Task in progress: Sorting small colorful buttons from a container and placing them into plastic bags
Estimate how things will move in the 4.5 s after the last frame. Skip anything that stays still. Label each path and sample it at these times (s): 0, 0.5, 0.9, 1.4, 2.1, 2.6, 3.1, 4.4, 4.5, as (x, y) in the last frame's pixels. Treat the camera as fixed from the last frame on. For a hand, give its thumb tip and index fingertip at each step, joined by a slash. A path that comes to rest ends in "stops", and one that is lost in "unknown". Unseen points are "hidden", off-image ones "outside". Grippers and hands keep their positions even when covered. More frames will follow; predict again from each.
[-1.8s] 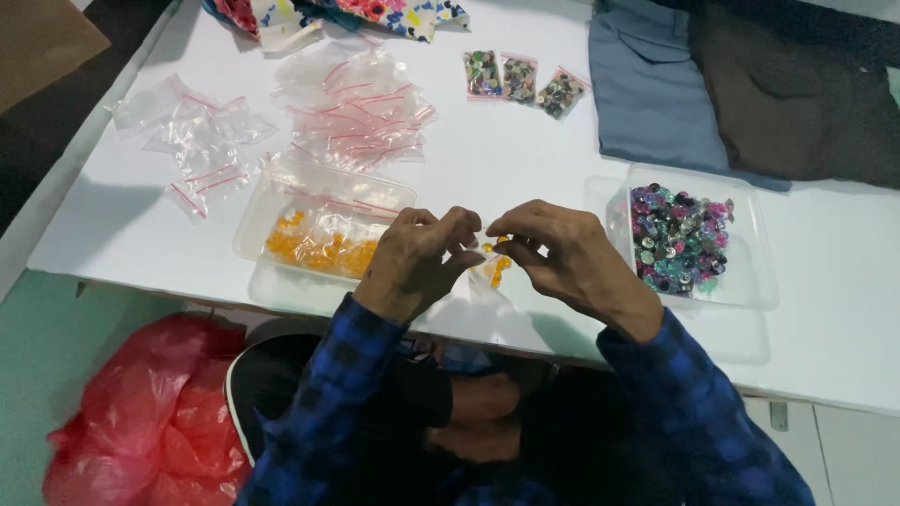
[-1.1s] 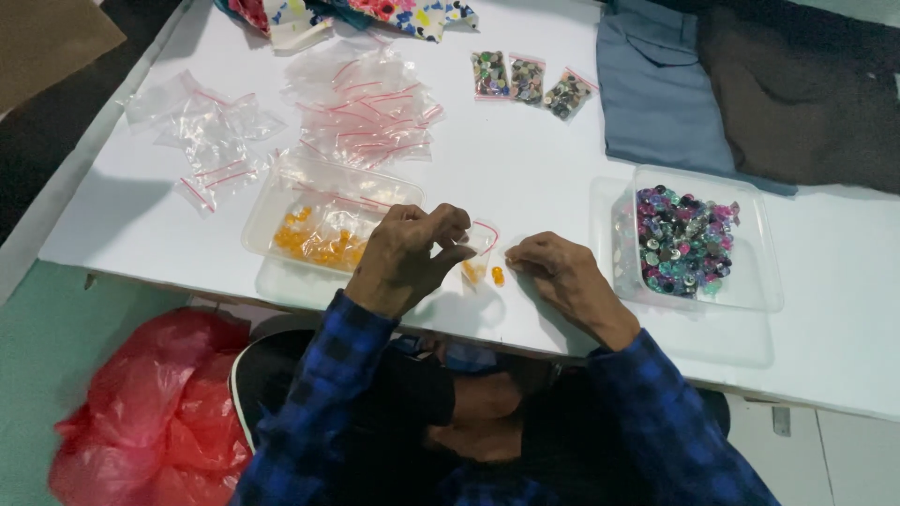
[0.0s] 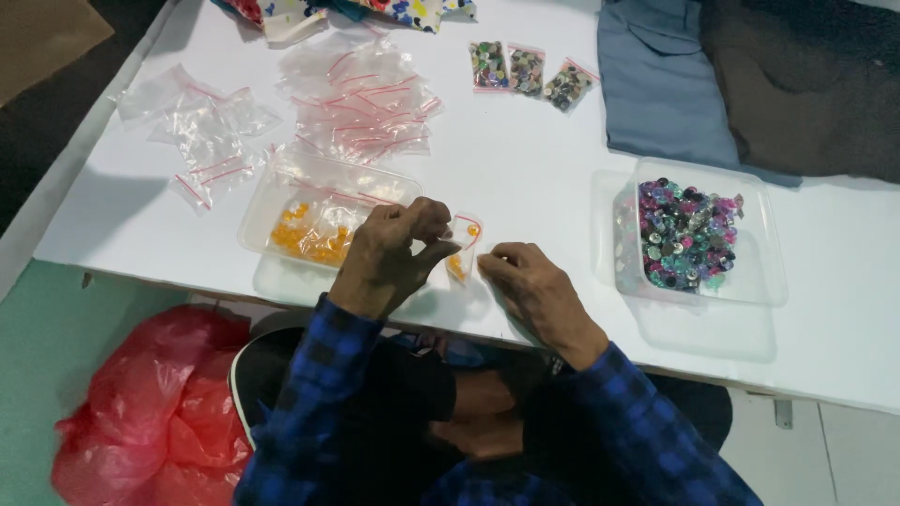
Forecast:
small clear zip bag with yellow buttons: (461, 249) (471, 249) (468, 253) (457, 258) (507, 240) (498, 238) (538, 203) (339, 226) (343, 226)
clear plastic tray of bagged yellow buttons: (328, 211) (328, 211) (328, 211) (328, 211) (342, 231) (332, 233) (332, 224) stops
third pinch of yellow buttons: (510, 260) (520, 249) (483, 233) (469, 238) hidden hidden hidden hidden hidden
left hand: (458, 246)/(448, 224) (466, 248)/(460, 222) (463, 251)/(459, 227) (464, 252)/(456, 230) (529, 240)/(501, 203) (528, 218)/(516, 213) (537, 232)/(517, 196) (314, 252)/(310, 197) (315, 256)/(327, 210)
right hand: (493, 274)/(482, 265) (520, 251)/(517, 243) (487, 234)/(479, 224) (475, 243)/(463, 228) (541, 246)/(530, 208) (527, 238)/(527, 202) (566, 195)/(562, 188) (358, 196)/(351, 194) (361, 203)/(353, 200)

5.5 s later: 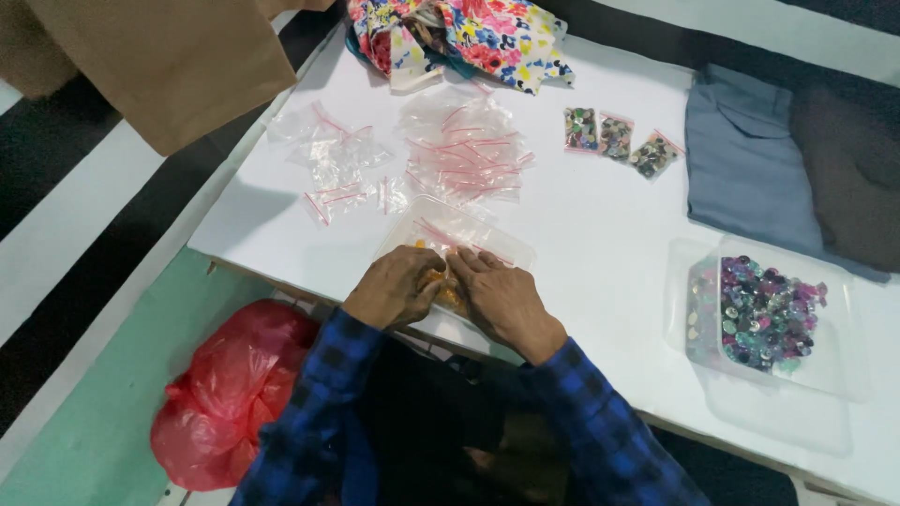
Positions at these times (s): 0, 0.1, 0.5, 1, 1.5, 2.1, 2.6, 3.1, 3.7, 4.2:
small clear zip bag with yellow buttons: (447, 277) (448, 278) (457, 273) (463, 274) (467, 280) (460, 272) (472, 278) hidden hidden hidden
left hand: (440, 283)/(442, 271) (445, 285)/(451, 267) (442, 277)/(445, 261) (458, 287)/(452, 279) (455, 273)/(458, 246) (440, 265)/(451, 249) (468, 284)/(483, 242) (470, 275)/(474, 247) (459, 282)/(474, 244) (528, 261)/(529, 243)
right hand: (458, 286)/(450, 257) (456, 287)/(448, 255) (463, 256)/(459, 241) (473, 348)/(473, 306) (478, 341)/(476, 304) (478, 341)/(476, 307) (479, 341)/(484, 297) (482, 335)/(483, 293) (476, 327)/(479, 285) (524, 339)/(538, 287)

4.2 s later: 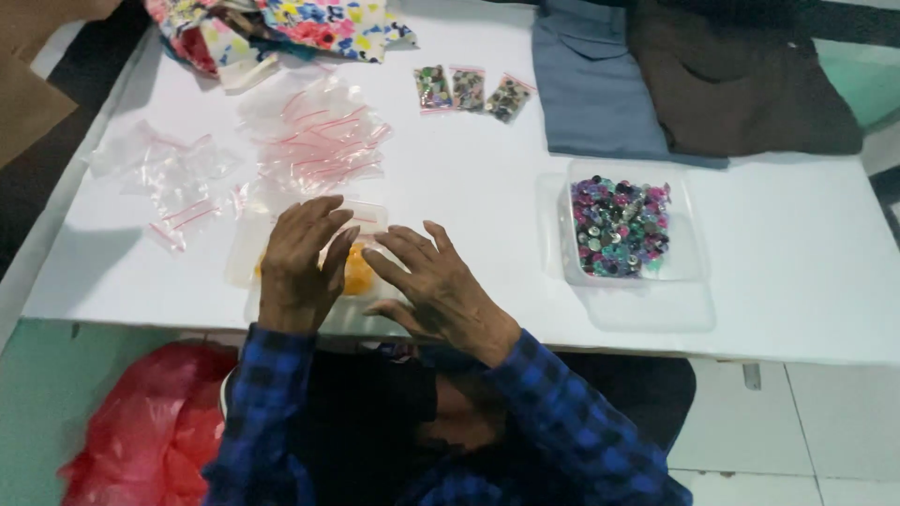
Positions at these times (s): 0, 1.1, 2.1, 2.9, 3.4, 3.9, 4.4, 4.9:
left hand: (358, 230)/(352, 212) (595, 212)/(607, 197) (589, 192)/(610, 173) (595, 204)/(618, 199) (616, 216)/(618, 197) (606, 206)/(606, 196) (602, 209)/(614, 204) (601, 210)/(610, 197)
right hand: (362, 308)/(362, 253) (620, 228)/(604, 211) (625, 222)/(610, 207) (656, 207)/(641, 198) (627, 206)/(621, 197) (634, 191)/(633, 175) (644, 194)/(645, 180) (635, 198)/(634, 184)

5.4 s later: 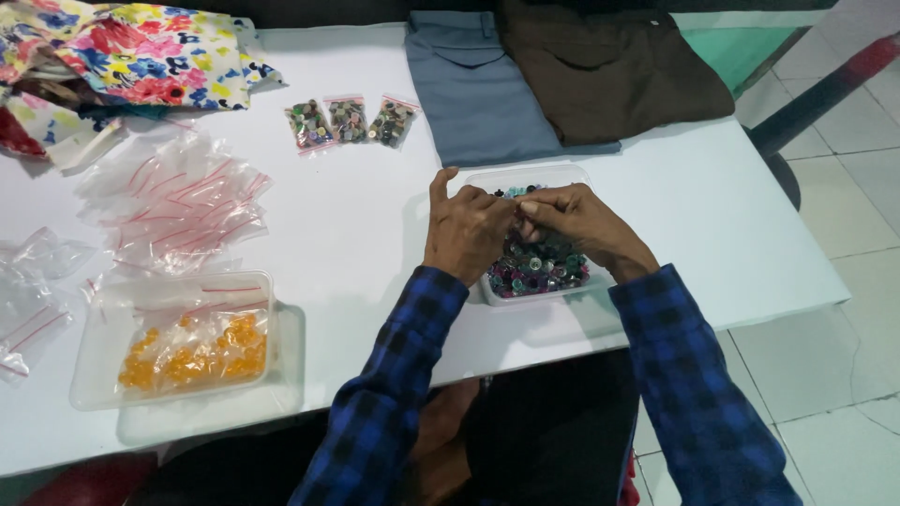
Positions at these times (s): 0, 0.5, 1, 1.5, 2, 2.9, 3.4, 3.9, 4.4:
first bunch of pink buttons: hidden (411, 253) (367, 289) (376, 292) stops
left hand: (509, 209)/(509, 209) (404, 256)/(397, 249) (366, 300)/(365, 292) (367, 299)/(363, 284) (425, 312)/(415, 280) (509, 282)/(506, 274) (489, 230)/(506, 211) (488, 227)/(500, 207) (502, 233)/(503, 225)
right hand: (523, 206)/(505, 205) (412, 267)/(409, 245) (369, 300)/(360, 278) (370, 301)/(363, 271) (450, 302)/(445, 281) (492, 244)/(485, 230) (559, 248)/(538, 241) (526, 241)/(523, 232) (515, 227)/(510, 215)

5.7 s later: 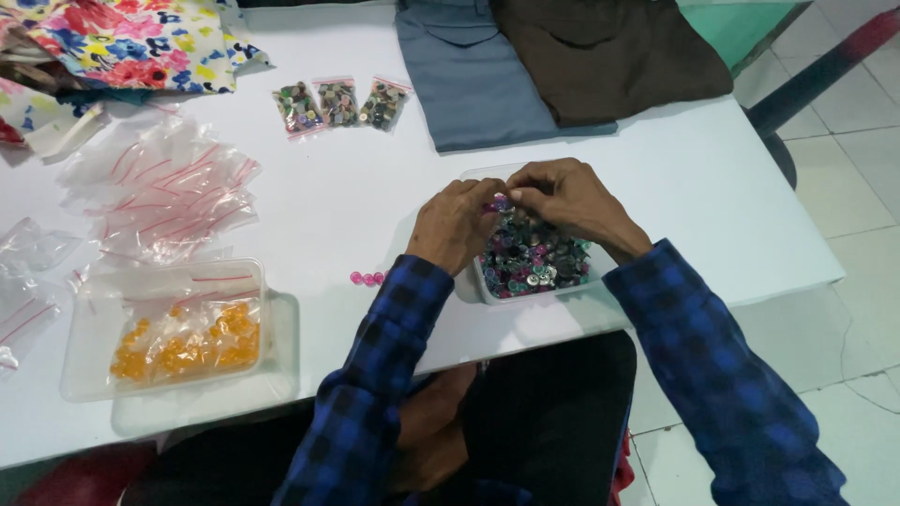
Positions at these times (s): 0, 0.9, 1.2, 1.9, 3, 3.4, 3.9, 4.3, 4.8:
second bunch of pink buttons: hidden hidden hidden hidden hidden (561, 205) (554, 205) (530, 224) (372, 309)
left hand: (493, 216)/(501, 188) (481, 204)/(487, 208) (486, 206)/(487, 212) (503, 207)/(508, 204) (539, 239)/(540, 241) (544, 216)/(548, 195) (548, 212)/(550, 189) (531, 237)/(533, 212) (355, 314)/(353, 310)
right hand: (512, 199)/(502, 195) (532, 214)/(521, 205) (540, 204)/(534, 190) (557, 233)/(536, 227) (573, 221)/(560, 206) (588, 192)/(564, 187) (597, 181)/(555, 190) (543, 223)/(539, 205) (380, 312)/(372, 306)

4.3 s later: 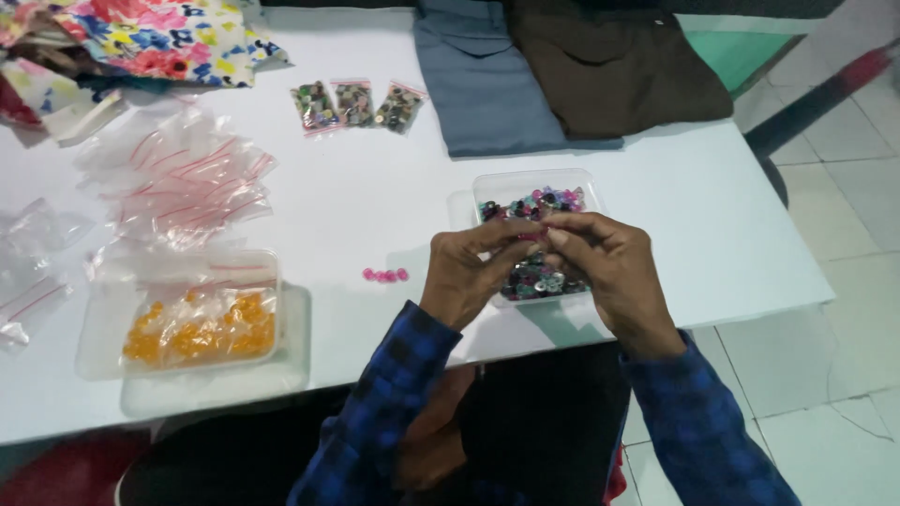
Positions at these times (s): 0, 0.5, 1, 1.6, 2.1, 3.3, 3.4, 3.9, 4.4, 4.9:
second bunch of pink buttons: (539, 233) (378, 310) (378, 303) (371, 304) (377, 291) stops
left hand: (540, 246)/(544, 222) (363, 314)/(361, 309) (363, 309)/(367, 304) (363, 311)/(351, 284) (376, 297)/(366, 268) (434, 280)/(439, 260) (465, 254)/(476, 237) (483, 232)/(495, 218) (496, 220)/(503, 208) (498, 209)/(499, 204)
right hand: (551, 233)/(547, 215) (388, 313)/(380, 306) (374, 309)/(367, 294) (379, 307)/(386, 270) (379, 296)/(379, 262) (493, 273)/(493, 262) (517, 226)/(510, 219) (510, 217)/(514, 213) (512, 211)/(507, 199) (524, 202)/(520, 190)

